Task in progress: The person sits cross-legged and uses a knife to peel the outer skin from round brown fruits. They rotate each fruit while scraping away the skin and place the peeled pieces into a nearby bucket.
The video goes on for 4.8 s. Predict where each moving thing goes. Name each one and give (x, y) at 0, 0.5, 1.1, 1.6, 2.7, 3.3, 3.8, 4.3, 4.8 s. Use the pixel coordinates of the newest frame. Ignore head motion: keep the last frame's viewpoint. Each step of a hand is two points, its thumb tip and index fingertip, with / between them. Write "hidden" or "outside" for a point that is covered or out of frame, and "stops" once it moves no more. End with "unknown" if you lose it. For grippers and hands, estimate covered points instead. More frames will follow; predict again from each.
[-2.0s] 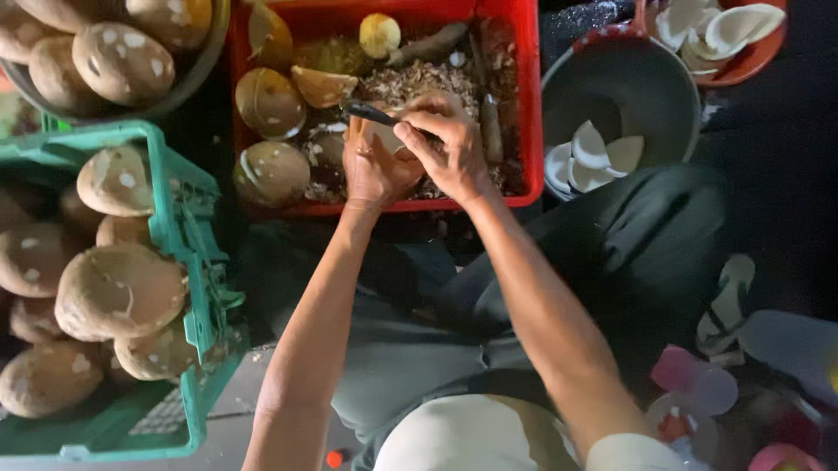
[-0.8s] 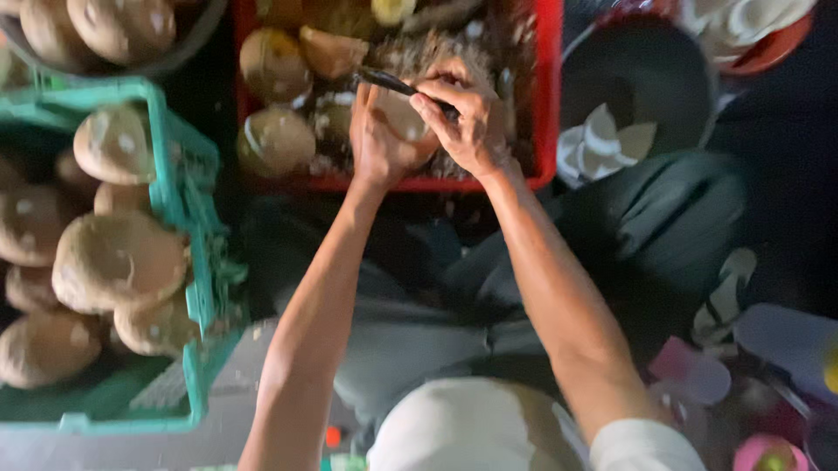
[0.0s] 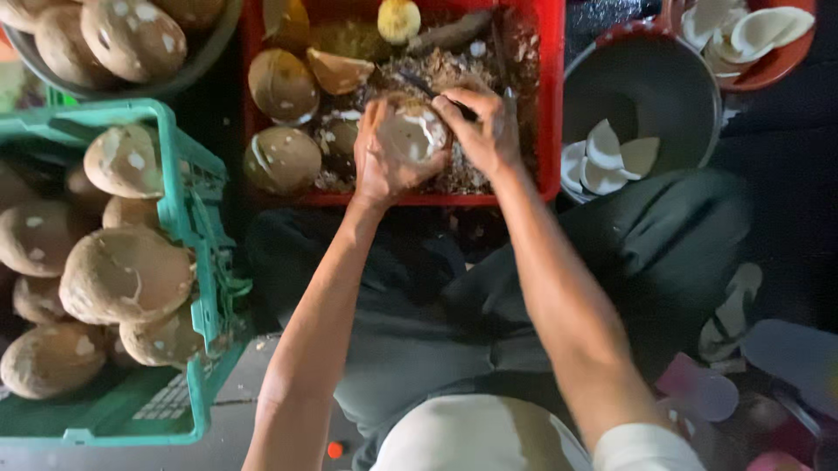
dark-bladed knife: (429, 92) (422, 88) (462, 90) hidden (419, 105) (431, 84) (444, 89) (439, 85) (439, 82)
left hand: (444, 150)/(404, 101) (441, 154)/(401, 102) (433, 184)/(417, 93) (429, 150)/(402, 96) (438, 168)/(404, 98) (443, 158)/(407, 104) (446, 154)/(408, 98) (437, 158)/(408, 102) (441, 151)/(392, 94)
right hand: (431, 108)/(433, 103) (424, 103)/(429, 108) (461, 108)/(453, 102) (428, 104)/(428, 106) (435, 115)/(432, 110) (433, 110)/(426, 102) (442, 109)/(432, 111) (431, 103)/(421, 99) (434, 98)/(435, 96)

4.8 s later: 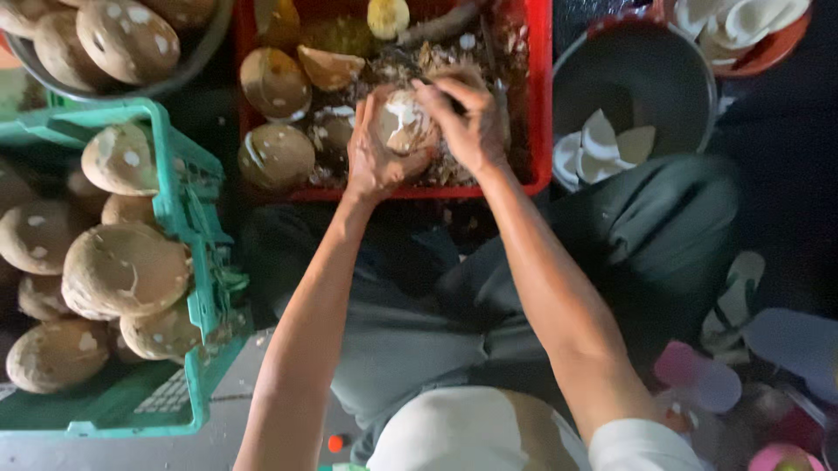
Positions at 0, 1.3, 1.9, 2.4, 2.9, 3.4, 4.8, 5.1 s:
dark-bladed knife: (426, 81) (435, 83) (377, 90) (384, 94) (402, 90) (385, 99) (451, 79) (424, 96)
left hand: (431, 150)/(381, 94) (421, 164)/(369, 98) (424, 148)/(376, 102) (426, 140)/(377, 95) (426, 143)/(369, 86) (420, 132)/(394, 99) (423, 155)/(390, 94) (426, 136)/(397, 105)
right hand: (421, 97)/(422, 95) (441, 96)/(439, 96) (378, 100)/(386, 109) (386, 110)/(393, 115) (410, 105)/(410, 104) (398, 117)/(400, 109) (460, 95)/(452, 88) (432, 110)/(425, 110)

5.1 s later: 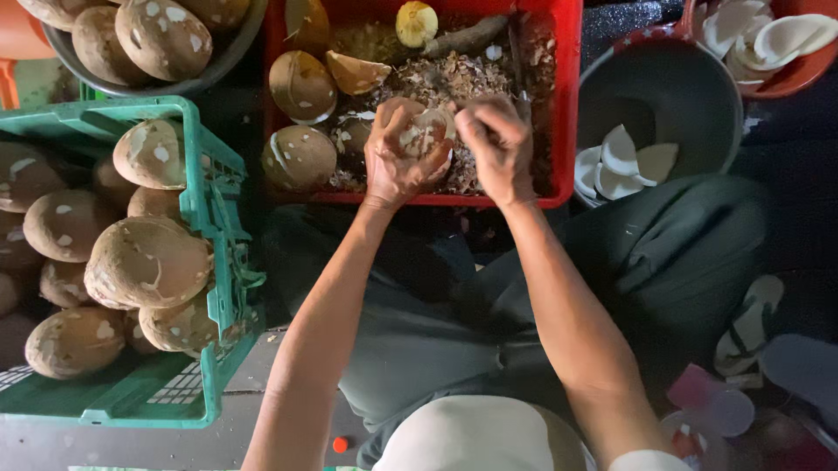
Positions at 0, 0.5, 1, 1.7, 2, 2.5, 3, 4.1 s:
dark-bladed knife: (452, 105) (401, 120) (414, 105) (472, 103) (458, 100) (432, 93) (452, 101) hidden
left hand: (450, 144)/(422, 112) (456, 129)/(416, 94) (466, 128)/(426, 93) (450, 175)/(389, 102) (445, 178)/(417, 90) (452, 163)/(412, 93) (451, 169)/(412, 96) (441, 169)/(410, 103)
right hand: (459, 119)/(452, 118) (424, 124)/(425, 112) (437, 107)/(440, 100) (480, 116)/(477, 115) (448, 130)/(444, 134) (433, 112)/(427, 111) (447, 117)/(449, 104) (438, 134)/(438, 134)

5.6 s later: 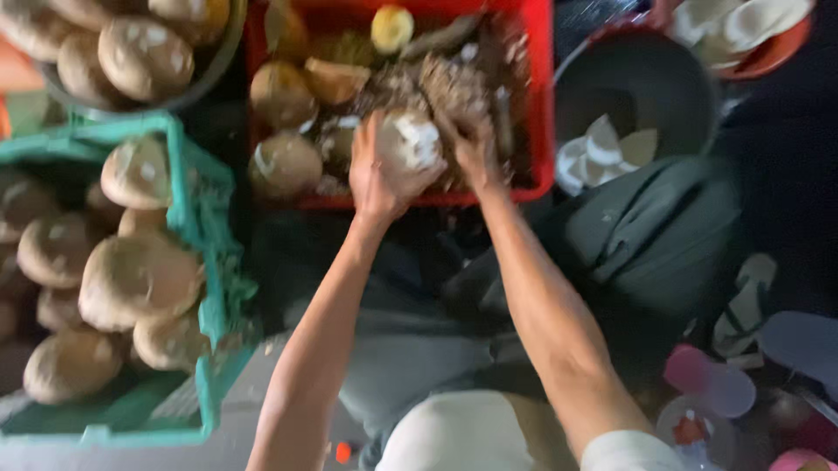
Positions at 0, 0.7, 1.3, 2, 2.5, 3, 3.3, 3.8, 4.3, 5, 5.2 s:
round brown and white coconut kernel: (410, 144) (411, 158) (418, 128) (429, 103) (428, 120) (424, 114) (428, 112) (427, 115) stops
dark-bladed knife: (436, 111) (390, 134) (410, 105) (436, 69) (465, 84) (399, 62) (426, 57) (439, 64) (464, 58) (442, 94) (443, 93)
left hand: (439, 165)/(382, 115) (433, 154)/(384, 107) (449, 139)/(392, 91) (448, 93)/(397, 52) (444, 151)/(403, 66) (452, 129)/(406, 69) (454, 126)/(415, 72) (455, 129)/(407, 68) (448, 147)/(389, 52) (455, 131)/(400, 70) (453, 131)/(397, 60)
right hand: (434, 108)/(435, 100) (409, 132)/(410, 126) (431, 101)/(426, 93) (445, 73)/(447, 63) (462, 85)/(457, 77) (409, 70)/(413, 76) (425, 75)/(424, 75) (433, 85)/(434, 84) (471, 73)/(467, 70) (453, 109)/(452, 102) (453, 109)/(446, 109)

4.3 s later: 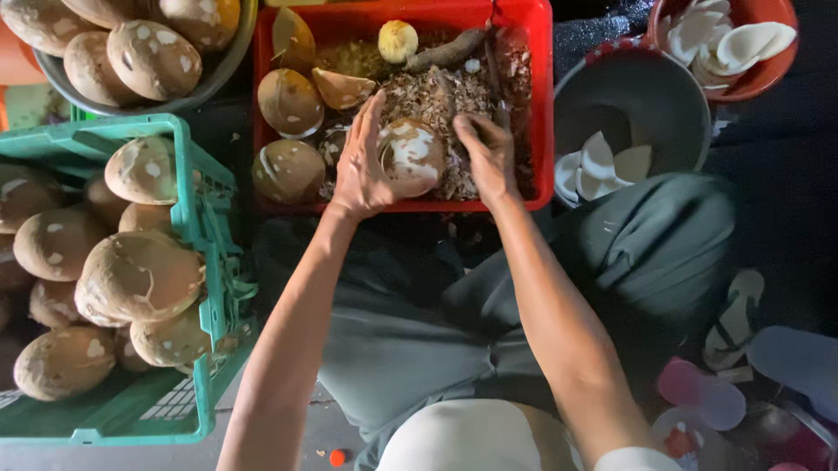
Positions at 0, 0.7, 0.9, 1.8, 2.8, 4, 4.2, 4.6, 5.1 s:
round brown and white coconut kernel: (410, 157) (412, 159) (412, 159) (417, 152) (416, 149) (411, 151) (416, 155) (417, 144) (424, 122)
dark-bladed knife: (449, 105) (427, 137) (428, 137) (412, 102) (427, 106) (447, 109) (454, 101) (461, 93) hidden
left hand: (432, 184)/(380, 98) (439, 169)/(390, 113) (438, 169)/(388, 105) (441, 163)/(404, 112) (443, 171)/(406, 117) (447, 168)/(401, 118) (436, 189)/(406, 108) (444, 170)/(394, 104) (459, 146)/(409, 75)
right hand: (454, 118)/(451, 114) (437, 151)/(437, 144) (437, 153)/(431, 150) (415, 122)/(414, 122) (433, 124)/(434, 124) (450, 122)/(449, 123) (462, 117)/(458, 112) (467, 111)/(464, 109) (484, 97)/(476, 88)

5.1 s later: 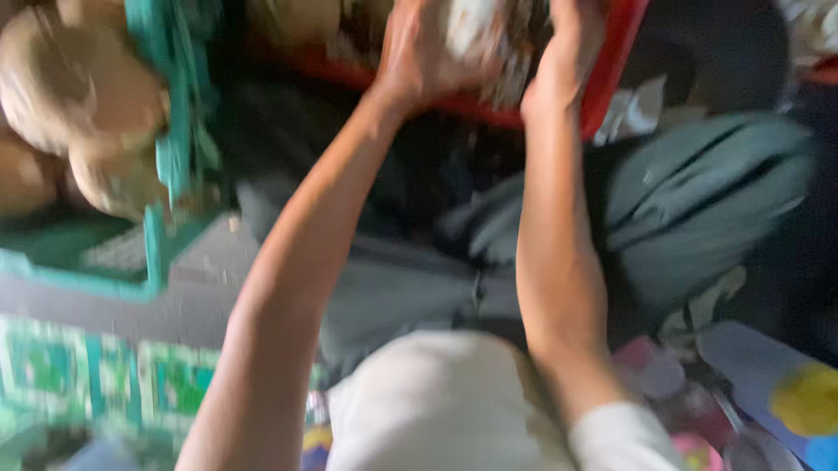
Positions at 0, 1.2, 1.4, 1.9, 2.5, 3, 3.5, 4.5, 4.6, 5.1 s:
round brown and white coconut kernel: (471, 26) (456, 42) (464, 42) (469, 38) (466, 49) (459, 45) (462, 29) (460, 36) (454, 43) (460, 38)
left hand: (503, 70)/outside (490, 77)/outside (491, 73)/outside (494, 69)/outside (499, 67)/outside (493, 70)/outside (479, 78)/outside (477, 65)/outside (478, 64)/outside (482, 84)/outside
right hand: (554, 13)/outside (476, 19)/(482, 14) (475, 19)/(475, 14) (490, 19)/(491, 15) (498, 12)/(491, 8) (505, 18)/(504, 8) (521, 26)/(516, 28) (488, 29)/(490, 21) (493, 30)/(492, 22) (526, 27)/(520, 25)

